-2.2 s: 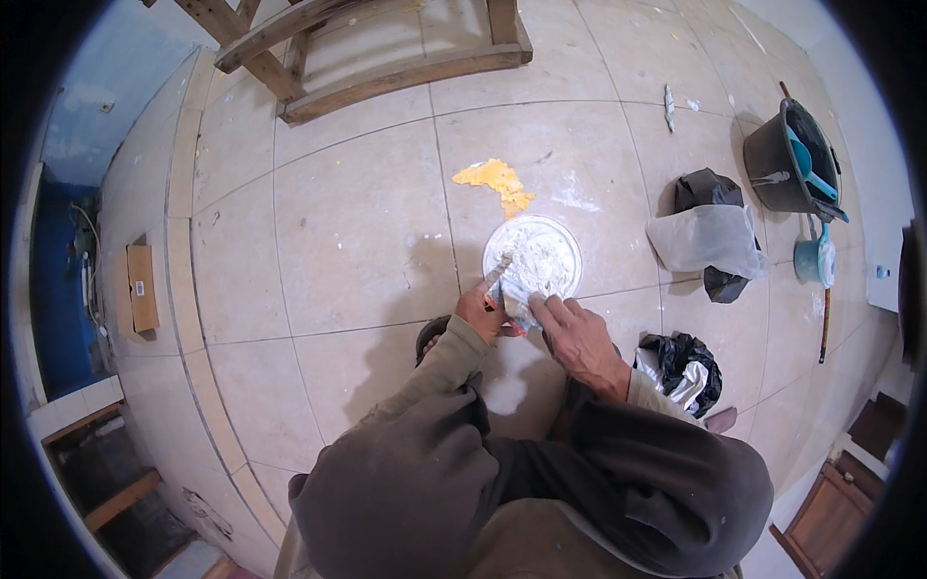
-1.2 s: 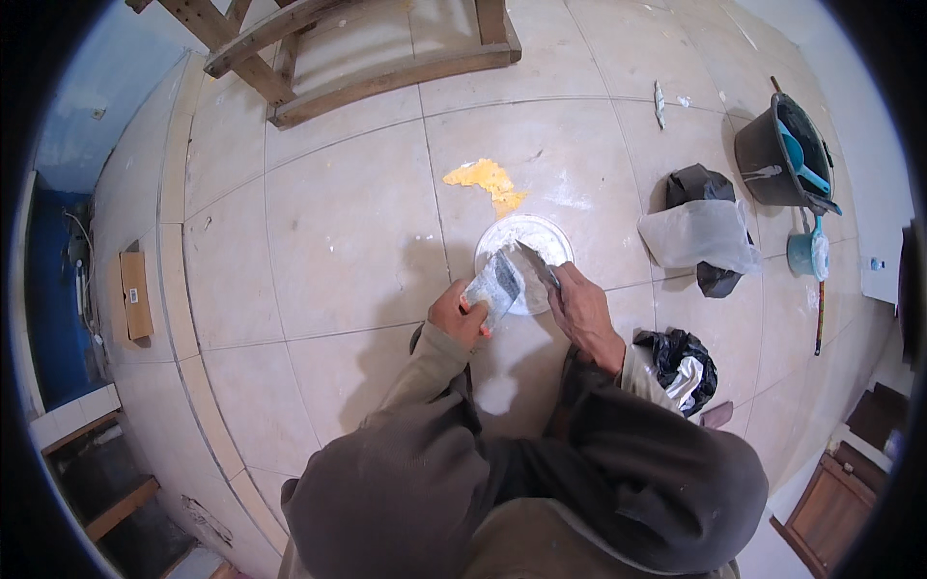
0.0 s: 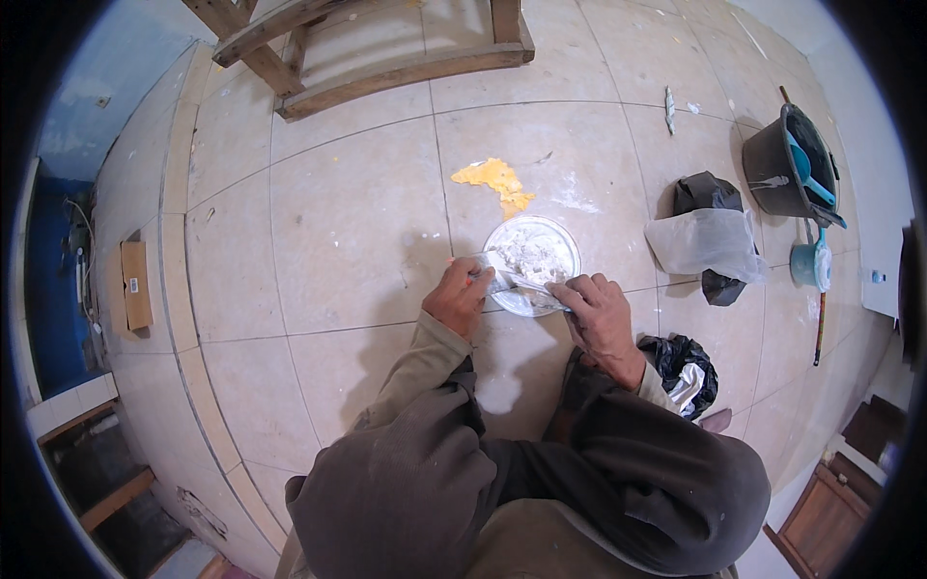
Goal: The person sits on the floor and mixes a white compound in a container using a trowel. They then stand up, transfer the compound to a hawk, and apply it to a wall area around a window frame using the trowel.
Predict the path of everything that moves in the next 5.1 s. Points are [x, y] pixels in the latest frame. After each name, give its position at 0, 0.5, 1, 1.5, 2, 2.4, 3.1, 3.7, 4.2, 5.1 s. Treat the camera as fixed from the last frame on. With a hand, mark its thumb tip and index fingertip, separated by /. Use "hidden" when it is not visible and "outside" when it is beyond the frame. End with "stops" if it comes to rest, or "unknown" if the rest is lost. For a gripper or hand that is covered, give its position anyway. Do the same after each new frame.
small metal scraper with orange grip: [488, 272] [490, 277] [505, 289] [483, 285] [481, 273] [494, 278] [509, 284] [502, 281] [504, 308] [526, 319]
wide rusty metal scraper plate: [536, 294] [532, 290] [535, 284] [550, 270] [556, 272] [557, 278] [552, 267] [565, 283] [527, 277] [550, 271]
left hand: [478, 294]/[491, 270] [484, 298]/[495, 276] [489, 312]/[505, 297] [460, 305]/[471, 290] [461, 284]/[456, 263] [481, 277]/[474, 258] [491, 289]/[488, 266] [484, 283]/[474, 274] [483, 316]/[472, 303] [492, 327]/[492, 320]
right hand: [566, 311]/[555, 289] [560, 312]/[550, 292] [556, 301]/[549, 286] [567, 286]/[567, 273] [576, 280]/[578, 271] [573, 273]/[561, 258] [569, 262]/[557, 255] [579, 306]/[579, 282] [546, 297]/[539, 272] [557, 294]/[550, 285]

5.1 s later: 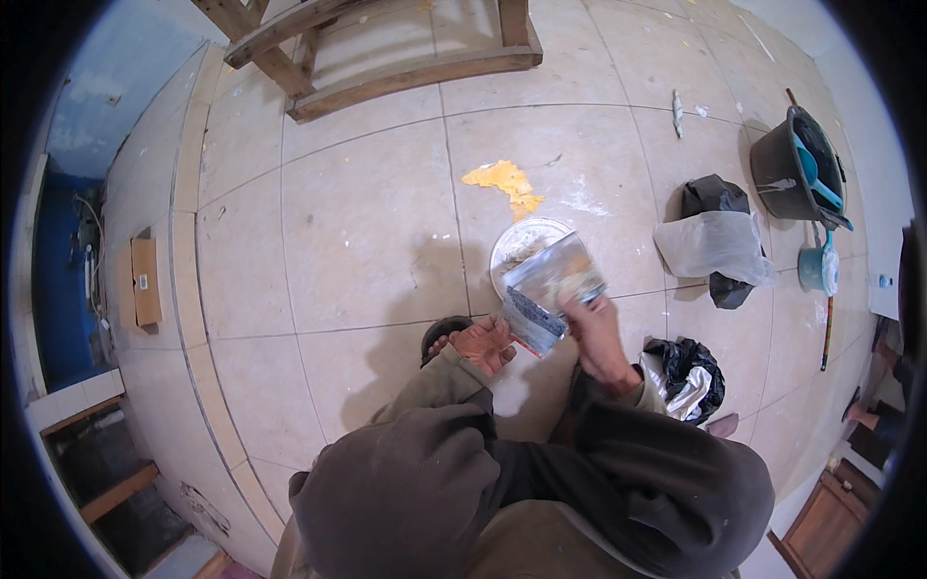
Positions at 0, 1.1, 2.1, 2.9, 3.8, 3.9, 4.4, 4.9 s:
round white lid holding putty: [533, 258] [533, 258] [539, 265] [550, 229] hidden hidden hidden hidden
small metal scraper with orange grip: [533, 320] [612, 265] [604, 275] [606, 245] hidden hidden hidden hidden
wide rusty metal scraper plate: [558, 272] [428, 250] [463, 296] [459, 283] hidden hidden hidden hidden
left hand: [500, 328]/[499, 321] [394, 271]/[382, 255] [486, 257]/[477, 252] [492, 239]/[491, 241] unknown
right hand: [565, 295]/[557, 286] [636, 276]/[624, 276] [630, 268]/[616, 259] [638, 234]/[616, 231] unknown

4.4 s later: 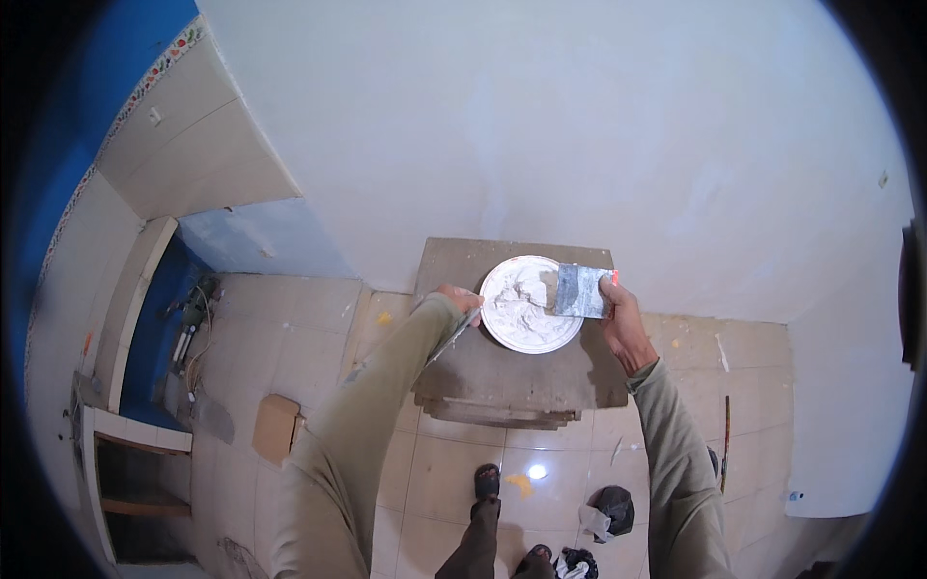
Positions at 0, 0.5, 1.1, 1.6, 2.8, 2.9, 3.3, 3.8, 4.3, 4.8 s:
round white lid holding putty: [532, 304] [527, 283] stops
small metal scraper with orange grip: [582, 291] [620, 297] [649, 290] [634, 289] [471, 252] [477, 254] [442, 220] [548, 184] [564, 265] [528, 239]
wide rusty metal scraper plate: [455, 333] [421, 329] [386, 320] [380, 295] [380, 296] [382, 296] [381, 297] [385, 292] [389, 288] [433, 282]
left hand: [482, 298]/[479, 312] [405, 277]/[420, 290] [378, 339]/[382, 330] [367, 315]/[369, 317] [388, 312]/[383, 323] [390, 311]/[381, 323] [384, 314]/[378, 325] [390, 309]/[386, 318] [394, 306]/[388, 316] [408, 289]/[402, 282]
right hand: [604, 280]/[590, 277] [640, 294]/[622, 292] [636, 297]/[620, 303] [623, 295]/[612, 305] [478, 231]/[477, 234] [476, 234]/[476, 238] [455, 210]/[450, 207] [560, 196]/[564, 190] [579, 274]/[584, 255] [546, 230]/[531, 230]

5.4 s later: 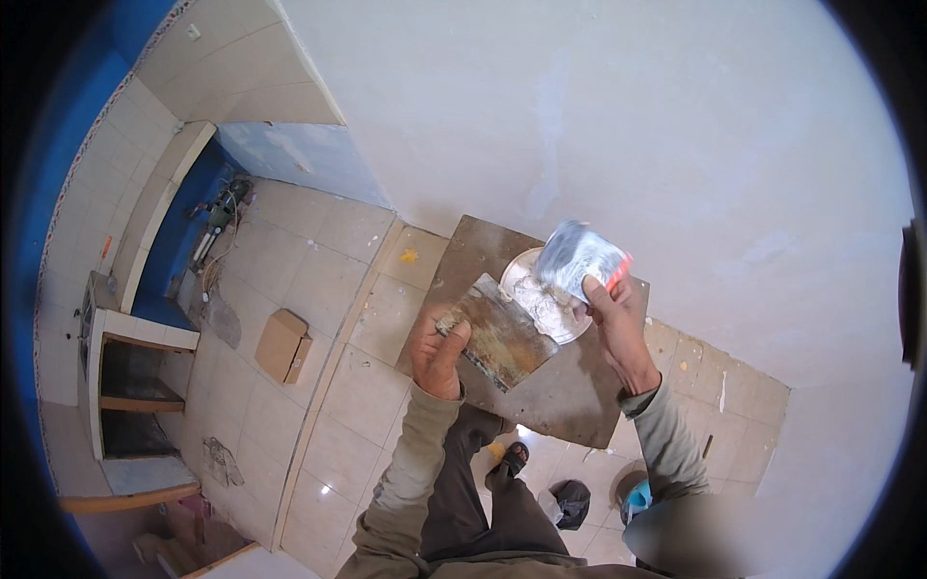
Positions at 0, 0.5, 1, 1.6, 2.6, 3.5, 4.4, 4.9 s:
small metal scraper with orange grip: [582, 262] [578, 320] [653, 260] [633, 245] [560, 310] [553, 350] [542, 324] [551, 337]
wide rusty metal scraper plate: [500, 331] [500, 332] [433, 252] [451, 259] [484, 279] [445, 275] [481, 324] [475, 321]
left hand: [461, 328]/[458, 306] [459, 324]/[457, 303] [415, 266]/[410, 262] [420, 280]/[422, 270] [456, 311]/[461, 299] [451, 314]/[440, 291] [478, 339]/[480, 322] [479, 348]/[481, 338]
right hand: [586, 277]/[585, 273] [593, 334]/[599, 321] [655, 267]/[639, 271] [631, 259]/[628, 268] [576, 328]/[555, 317] [564, 358]/[556, 342] [551, 321]/[541, 307] [561, 335]/[552, 324]

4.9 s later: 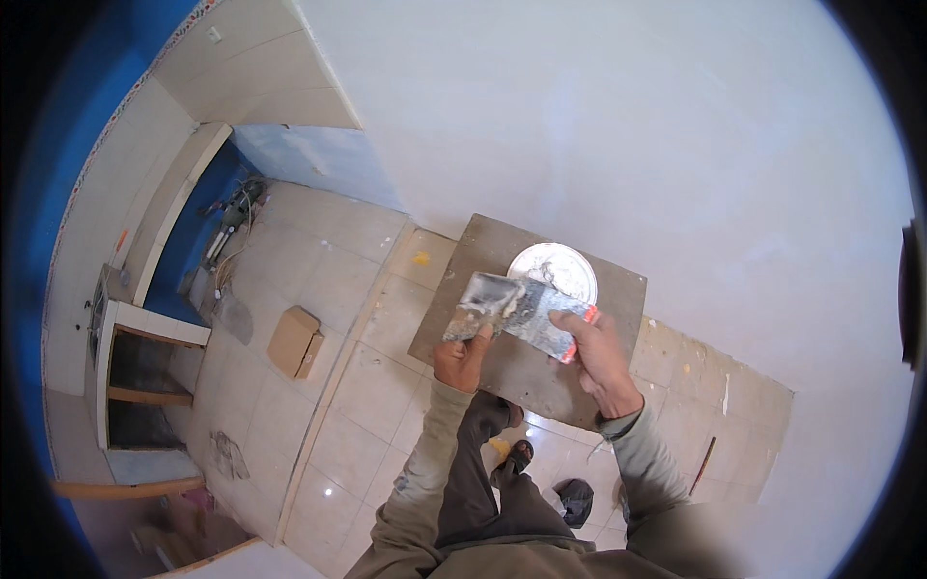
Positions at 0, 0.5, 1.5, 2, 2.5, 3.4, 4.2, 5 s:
small metal scraper with orange grip: [550, 318] [556, 316] [529, 327] [610, 294] [638, 257] [602, 272] stops
wide rusty metal scraper plate: [482, 307] [469, 312] [475, 346] [452, 324] [434, 276] [421, 285] [421, 289] [424, 280]
left hand: [485, 331]/[487, 323] [472, 338]/[470, 330] [458, 351]/[464, 323] [440, 335]/[440, 317] [405, 270]/[418, 264] [422, 288]/[427, 304] [422, 293]/[423, 306] [426, 284]/[425, 296]
right hand: [559, 316]/[551, 308] [566, 315]/[559, 303] [553, 352]/[524, 326] [615, 301]/[612, 302] [650, 253]/[640, 255] [610, 275]/[612, 288] stops

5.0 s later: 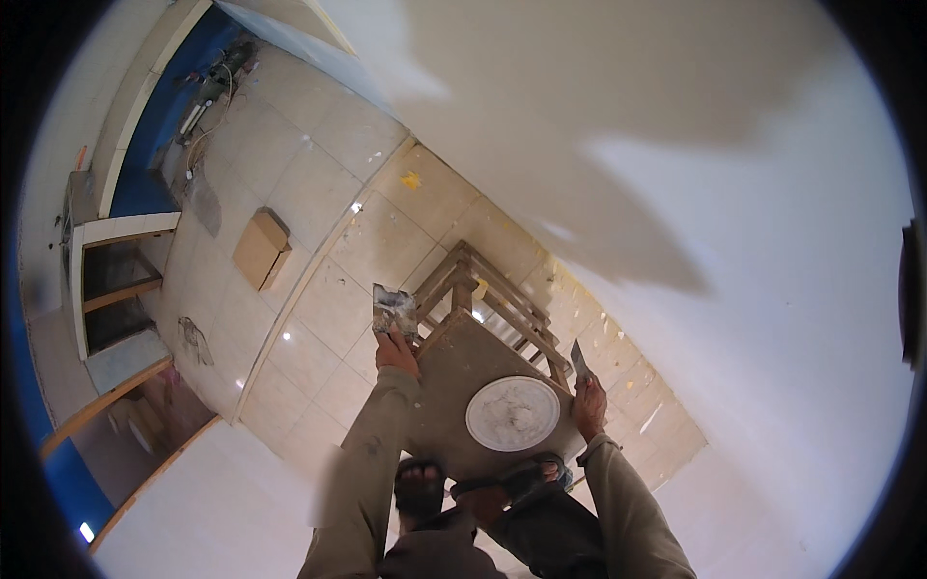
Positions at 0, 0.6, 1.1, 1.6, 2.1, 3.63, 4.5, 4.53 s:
small metal scraper with orange grip: [579, 362] [572, 359] [605, 383] [536, 421] [525, 411] [650, 461] [710, 459] [718, 464]
wide rusty metal scraper plate: [394, 311] [387, 307] [383, 300] [472, 332] [477, 342] [597, 430] [630, 442] [633, 442]
left hand: [394, 325]/[392, 328] [384, 313]/[384, 316] [378, 310]/[384, 316] [453, 346]/[466, 355] [458, 353]/[461, 359] [587, 413]/[615, 370] [618, 437]/[660, 374] [621, 435]/[661, 373]
right hand: [584, 375]/[581, 378] [578, 366]/[577, 366] [611, 395]/[604, 395] [538, 430]/[538, 430] [523, 421]/[528, 423] [649, 474]/[660, 473] [720, 470]/[712, 456] [724, 475]/[718, 458]

